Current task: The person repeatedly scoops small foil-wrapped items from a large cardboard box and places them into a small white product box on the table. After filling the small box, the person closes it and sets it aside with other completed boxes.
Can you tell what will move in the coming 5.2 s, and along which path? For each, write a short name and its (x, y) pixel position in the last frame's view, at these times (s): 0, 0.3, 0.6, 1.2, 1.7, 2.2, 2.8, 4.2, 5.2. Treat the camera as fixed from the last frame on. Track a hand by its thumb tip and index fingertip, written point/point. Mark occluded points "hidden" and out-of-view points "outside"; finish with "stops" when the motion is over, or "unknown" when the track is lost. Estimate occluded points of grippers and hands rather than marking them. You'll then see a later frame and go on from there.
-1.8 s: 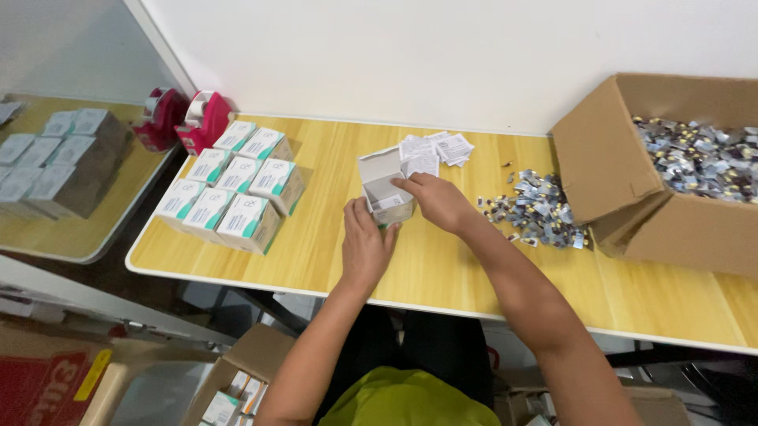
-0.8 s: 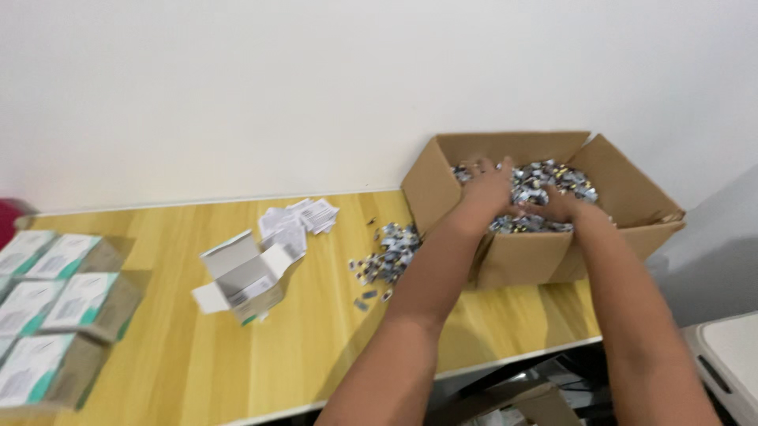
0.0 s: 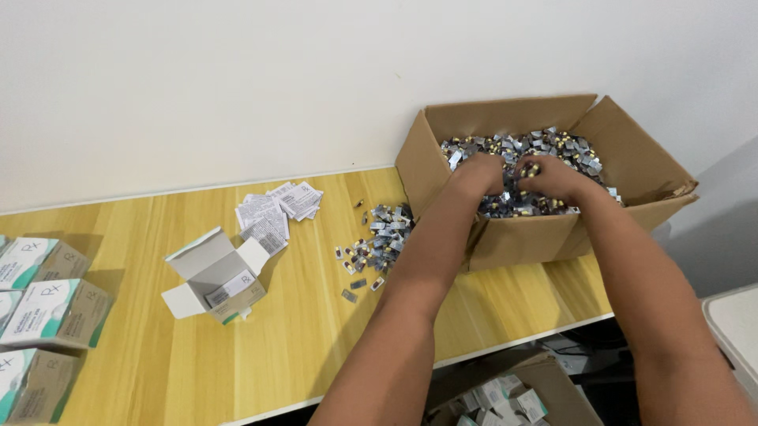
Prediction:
handful of foil-wrapped capsules: (502, 175) (504, 147) (444, 142) (285, 261) (304, 261) hidden hidden hidden hidden
handful of foil-wrapped capsules: (528, 170) (540, 149) (517, 139) (327, 221) (338, 255) hidden hidden hidden hidden
pile of foil-wrapped capsules: (381, 240) (381, 240) (381, 240) (381, 240) (381, 240) (339, 296) (345, 290) (336, 298) (330, 292)
left hand: (492, 187)/(499, 169) (511, 161)/(505, 145) (456, 159)/(452, 135) (298, 265)/(284, 246) (319, 274)/(313, 257) (336, 283)/(323, 254) (341, 283)/(329, 248) (307, 255)/(299, 236) (299, 253)/(296, 234)
right hand: (518, 188)/(516, 177) (524, 161)/(524, 156) (498, 137)/(497, 131) (315, 240)/(314, 229) (335, 271)/(328, 246) (339, 248)/(347, 239) (388, 215)/(370, 217) (371, 233)/(370, 223) (348, 193)/(343, 188)

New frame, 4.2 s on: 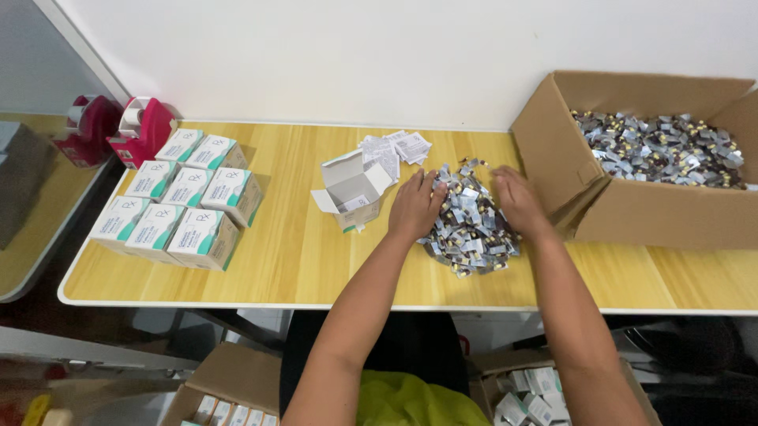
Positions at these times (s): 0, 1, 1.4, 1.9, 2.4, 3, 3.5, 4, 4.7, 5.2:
small open white product box: (352, 194) (352, 194) (352, 194) (352, 194) (345, 184) (379, 200) (362, 192) (365, 197) stops
pile of foil-wrapped capsules: (469, 222) (463, 218) (459, 224) (455, 228) (446, 236) stops
left hand: (443, 186)/(432, 171) (439, 181)/(431, 168) (435, 178)/(422, 165) (428, 174)/(434, 176) (363, 200)/(362, 187) (377, 222)/(380, 218) (375, 216)/(381, 193) (421, 260)/(417, 242) (405, 239)/(404, 229) (381, 213)/(378, 208)
right hand: (499, 179)/(495, 172) (478, 142)/(469, 140) (451, 162)/(434, 167) (460, 154)/(437, 172) (447, 173)/(438, 179) (390, 177)/(387, 165) (417, 179)/(411, 165) (434, 213)/(429, 201) (446, 200)/(443, 195) (393, 173)/(392, 163)

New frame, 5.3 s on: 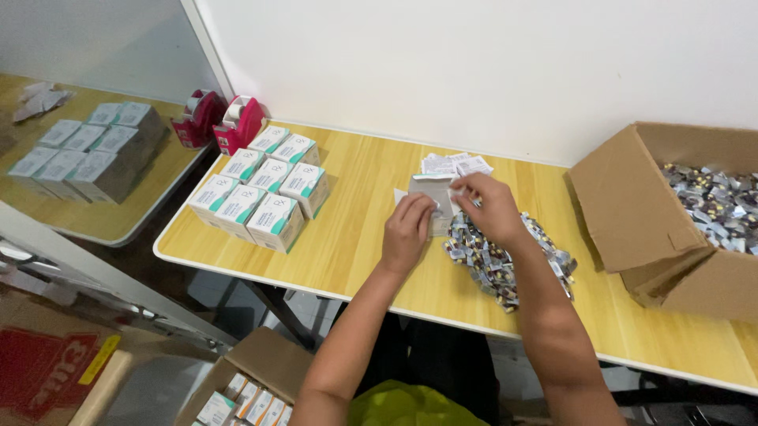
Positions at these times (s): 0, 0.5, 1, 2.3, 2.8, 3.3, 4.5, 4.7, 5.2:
left hand: (432, 205)/(431, 199) (440, 252)/(440, 249) (445, 234)/(439, 226) (449, 239)/(453, 231) (457, 260)/(451, 256) (447, 220)/(437, 218) (450, 230)/(446, 218) (455, 254)/(455, 245) (460, 251)/(463, 246)
right hand: (454, 199)/(455, 190) (455, 246)/(460, 241) (466, 219)/(469, 211) (472, 235)/(469, 230) (472, 232)/(474, 228) (481, 219)/(480, 214) (474, 232)/(468, 226) (476, 233)/(473, 231) (467, 195)/(468, 187)

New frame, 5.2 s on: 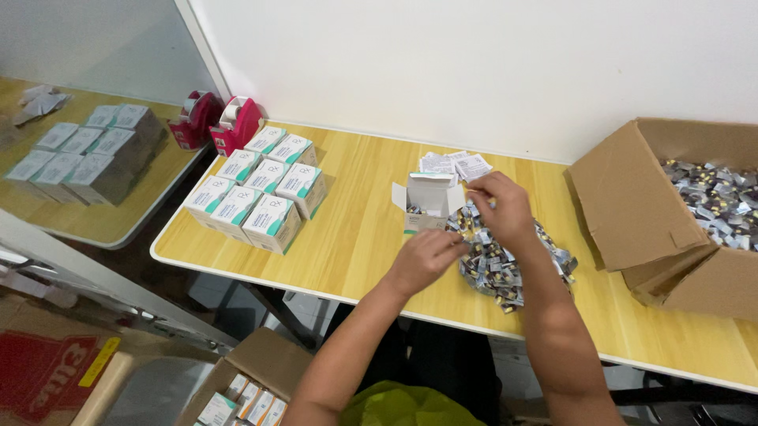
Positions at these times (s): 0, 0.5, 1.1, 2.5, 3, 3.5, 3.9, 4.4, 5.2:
left hand: (462, 252)/(465, 247) (449, 249)/(448, 249) (425, 210)/(422, 209) (451, 239)/(453, 232) (459, 275)/(455, 261) (440, 219)/(434, 207) (449, 245)/(446, 244) (460, 252)/(460, 241) (450, 239)/(457, 222)
right hand: (469, 195)/(471, 186) (472, 243)/(472, 240) (471, 241)/(470, 240) (483, 221)/(482, 217) (478, 221)/(478, 216) (471, 215)/(471, 212) (466, 236)/(464, 230) (460, 204)/(462, 192) (471, 232)/(472, 231)

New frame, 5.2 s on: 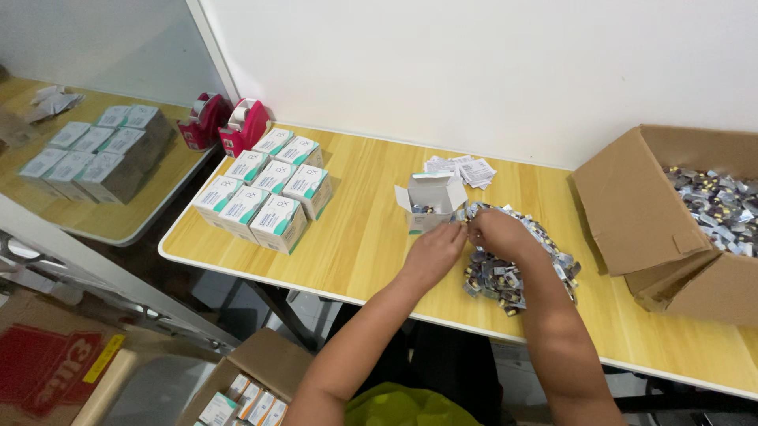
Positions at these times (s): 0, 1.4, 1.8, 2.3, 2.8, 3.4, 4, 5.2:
small open white product box: (430, 205) (430, 205) (430, 205) (432, 202) (457, 213) (454, 208) stops
left hand: (455, 243)/(462, 227) (454, 231)/(455, 223) (468, 251)/(465, 247) (436, 219)/(439, 203) (467, 242)/(471, 227) (470, 262)/(472, 256) (480, 265)/(475, 253) (464, 259)/(461, 253)
right hand: (476, 237)/(477, 236) (477, 239)/(475, 228) (456, 204)/(460, 185) (478, 234)/(477, 234) (496, 189)/(498, 182) (500, 226)/(498, 223) (507, 200)/(513, 196) (485, 237)/(485, 234)

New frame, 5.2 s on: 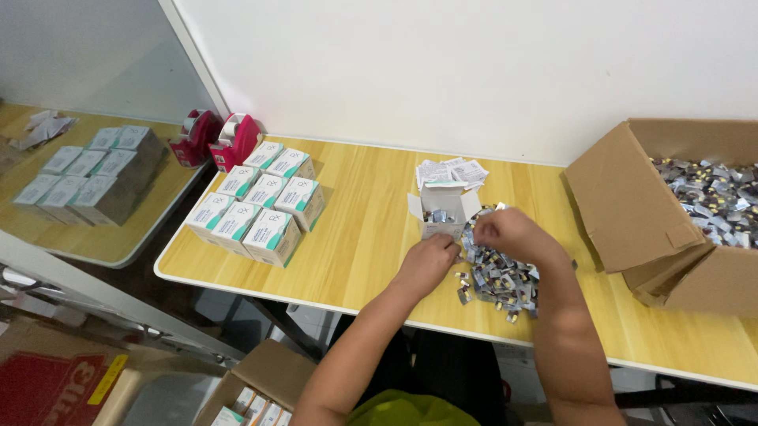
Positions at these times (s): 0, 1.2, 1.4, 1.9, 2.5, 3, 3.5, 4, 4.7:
left hand: (458, 261)/(454, 255) (451, 248)/(447, 242) (443, 227)/(439, 212) (444, 254)/(445, 250) (458, 243)/(453, 238) (457, 276)/(449, 270) (433, 222)/(428, 211) (464, 262)/(461, 256) (463, 252)/(458, 235)
right hand: (476, 239)/(477, 235) (480, 259)/(477, 252) (467, 230)/(464, 220) (477, 249)/(471, 247) (462, 209)/(463, 203) (464, 262)/(466, 256) (468, 218)/(470, 212) (482, 240)/(483, 240) (481, 254)/(480, 248)

